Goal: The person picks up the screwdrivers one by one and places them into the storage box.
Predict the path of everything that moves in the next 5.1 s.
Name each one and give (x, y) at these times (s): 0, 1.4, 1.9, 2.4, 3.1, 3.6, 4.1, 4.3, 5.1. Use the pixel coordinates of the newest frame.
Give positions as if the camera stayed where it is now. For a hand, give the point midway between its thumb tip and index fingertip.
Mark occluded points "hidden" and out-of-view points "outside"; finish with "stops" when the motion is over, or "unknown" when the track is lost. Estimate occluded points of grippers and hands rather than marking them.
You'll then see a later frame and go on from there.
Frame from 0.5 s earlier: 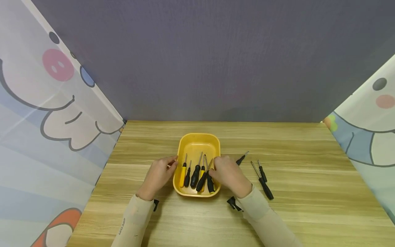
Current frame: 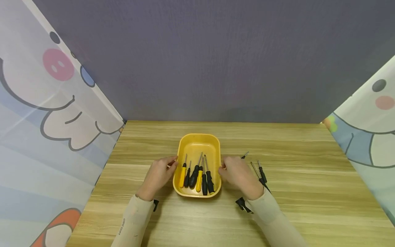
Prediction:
long black screwdriver: (261, 181) (261, 181) (261, 183) (262, 183) (252, 180) (233, 173) (216, 172) stops
right hand: (223, 173) (264, 185) (263, 186) (264, 187) (254, 181) (234, 173) (216, 172) (215, 173) (220, 170)

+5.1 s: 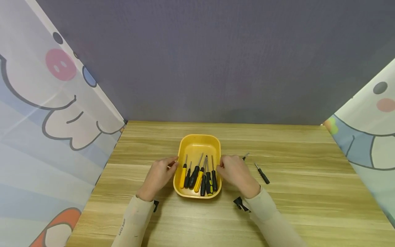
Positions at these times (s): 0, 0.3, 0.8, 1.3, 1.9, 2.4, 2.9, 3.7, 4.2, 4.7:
small slim black screwdriver: (262, 174) (262, 174) (261, 172) (261, 171) (261, 172) (258, 173) (242, 168) (214, 174) (212, 176) (212, 178)
right hand: (221, 171) (231, 170) (254, 172) (264, 175) (264, 179) (261, 176) (244, 170) (214, 175) (214, 177) (215, 172)

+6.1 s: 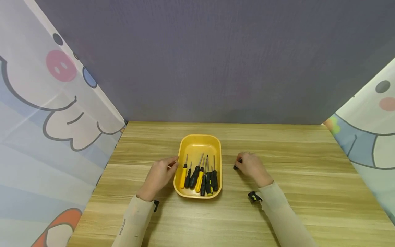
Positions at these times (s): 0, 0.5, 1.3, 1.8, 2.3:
short black screwdriver with rounded handle: (240, 162) (240, 162) (238, 164) (238, 163) (225, 165)
right hand: (238, 165) (238, 166) (236, 167) (236, 165) (220, 167)

